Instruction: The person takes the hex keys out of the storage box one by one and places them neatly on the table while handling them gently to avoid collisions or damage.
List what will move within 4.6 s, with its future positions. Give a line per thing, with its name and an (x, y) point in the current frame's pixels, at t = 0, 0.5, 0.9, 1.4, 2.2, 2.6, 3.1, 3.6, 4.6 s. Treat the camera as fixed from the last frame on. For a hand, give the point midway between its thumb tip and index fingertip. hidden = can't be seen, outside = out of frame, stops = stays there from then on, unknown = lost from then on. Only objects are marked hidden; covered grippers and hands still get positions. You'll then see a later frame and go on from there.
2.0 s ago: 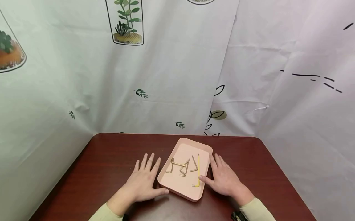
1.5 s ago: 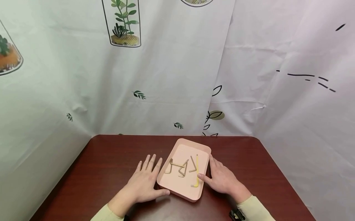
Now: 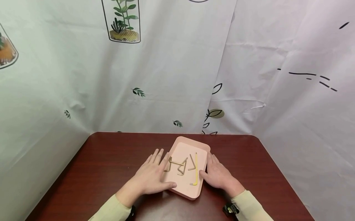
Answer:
left hand: (169, 169) (176, 169) (180, 170) (186, 172) (190, 170) (192, 170) stops

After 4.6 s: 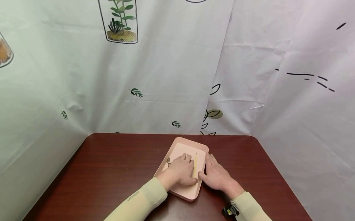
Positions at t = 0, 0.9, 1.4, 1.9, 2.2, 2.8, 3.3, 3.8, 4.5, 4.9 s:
long yellow hex key: (196, 169) (198, 166) (197, 164) (198, 162) (198, 162) (197, 163) (196, 164) (196, 164) (192, 162) (191, 161)
left hand: (192, 173) (192, 171) (193, 172) (193, 173) (193, 172) (188, 170) (187, 170) (186, 170) (183, 168) (181, 166)

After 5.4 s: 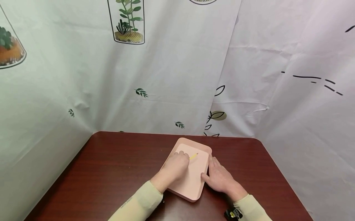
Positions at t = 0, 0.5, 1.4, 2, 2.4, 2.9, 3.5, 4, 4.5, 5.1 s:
long yellow hex key: (191, 159) (189, 156) (178, 152) (169, 150) (166, 148) (162, 146) (157, 146) stops
left hand: (181, 164) (181, 163) (169, 161) (162, 159) (158, 157) (155, 156) (150, 157) (150, 159) (150, 159) (152, 159)

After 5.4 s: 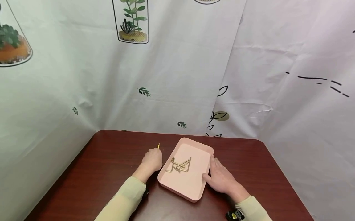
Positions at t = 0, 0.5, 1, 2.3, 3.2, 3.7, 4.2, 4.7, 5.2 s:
long yellow hex key: (158, 147) (159, 147) (161, 147) (155, 150) (157, 161) stops
left hand: (155, 158) (155, 159) (156, 160) (157, 159) (157, 155) (161, 155) (164, 156) (167, 158) (172, 158)

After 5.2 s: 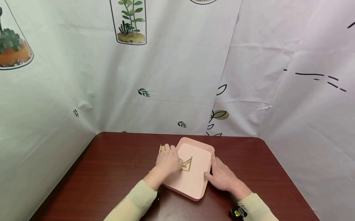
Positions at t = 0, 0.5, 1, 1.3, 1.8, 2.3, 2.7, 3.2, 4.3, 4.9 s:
left hand: (173, 157) (178, 158) (183, 158) (185, 158) (188, 161) (191, 164) (192, 166) stops

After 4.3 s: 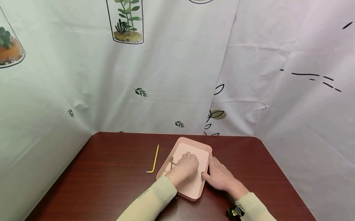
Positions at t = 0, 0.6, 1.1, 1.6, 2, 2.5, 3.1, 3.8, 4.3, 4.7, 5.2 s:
left hand: (190, 165) (191, 167) (192, 169) (192, 169) (191, 169) (192, 169) (190, 163) (185, 157) (180, 155) (173, 154) (167, 156)

